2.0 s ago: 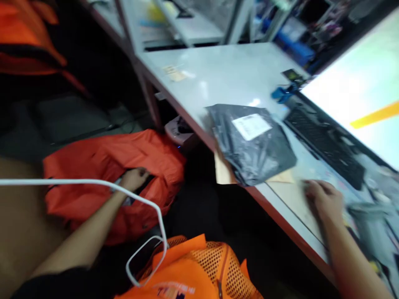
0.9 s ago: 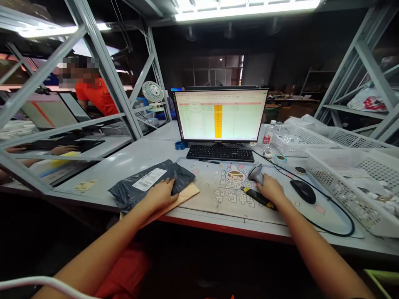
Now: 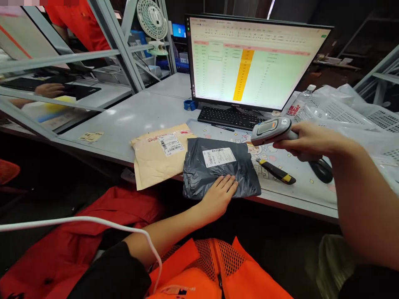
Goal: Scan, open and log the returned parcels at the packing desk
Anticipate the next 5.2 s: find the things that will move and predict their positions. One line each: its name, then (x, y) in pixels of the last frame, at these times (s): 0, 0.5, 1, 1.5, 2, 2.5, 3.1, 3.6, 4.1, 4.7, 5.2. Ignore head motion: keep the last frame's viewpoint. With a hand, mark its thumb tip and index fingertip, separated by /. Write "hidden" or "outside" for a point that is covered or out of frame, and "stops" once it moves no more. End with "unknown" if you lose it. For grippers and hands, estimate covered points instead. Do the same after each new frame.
dark grey plastic mailer bag: (221, 167) (222, 171) (212, 170) (210, 167) (212, 166) (224, 168) (206, 146) (217, 162) (214, 167) (214, 165) (211, 164)
grey handheld barcode scanner: (274, 131) (250, 136) (273, 137) (280, 153) stops
black and yellow utility knife: (276, 171) (276, 171) (276, 171) (276, 168) (276, 165) (277, 162) (218, 155) (268, 164) (275, 173) stops
left hand: (225, 197)/(236, 184) (216, 208)/(222, 176) (182, 189)/(192, 168) (183, 185)/(192, 167) (178, 183)/(192, 167) (177, 123)/(171, 138) (179, 119)/(181, 127) (212, 160)/(213, 149) (221, 165)/(217, 168) (228, 171)/(231, 166) (230, 173)/(223, 173)
right hand: (272, 146)/(276, 144) (253, 146)/(256, 146) (273, 139)/(278, 135) (255, 136)/(261, 125) (246, 130)/(251, 124) (271, 168)/(272, 162) (225, 158)/(219, 153) (269, 165)/(270, 158) (216, 150)/(209, 145) (219, 141)/(213, 142) (216, 150)/(213, 143)

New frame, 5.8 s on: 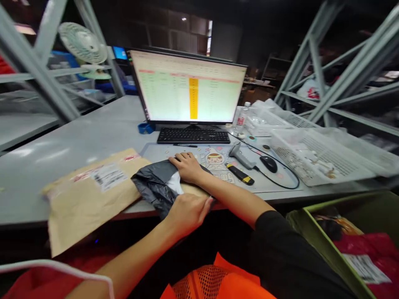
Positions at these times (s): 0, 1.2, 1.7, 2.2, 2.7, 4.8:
dark grey plastic mailer bag: (163, 183) (178, 186) (200, 177) (220, 169) (211, 199) hidden
flat tan product packet: (195, 191) (181, 218) (191, 206) (203, 181) (193, 173) hidden
left hand: (212, 201)/(204, 209) (172, 245)/(166, 215) (167, 229)/(168, 211) (202, 251)/(188, 211) (175, 220)/(164, 231) unknown
right hand: (175, 166)/(169, 160) (198, 178)/(192, 170) (222, 164)/(223, 168) (232, 161)/(232, 162) (222, 176)/(225, 168) unknown

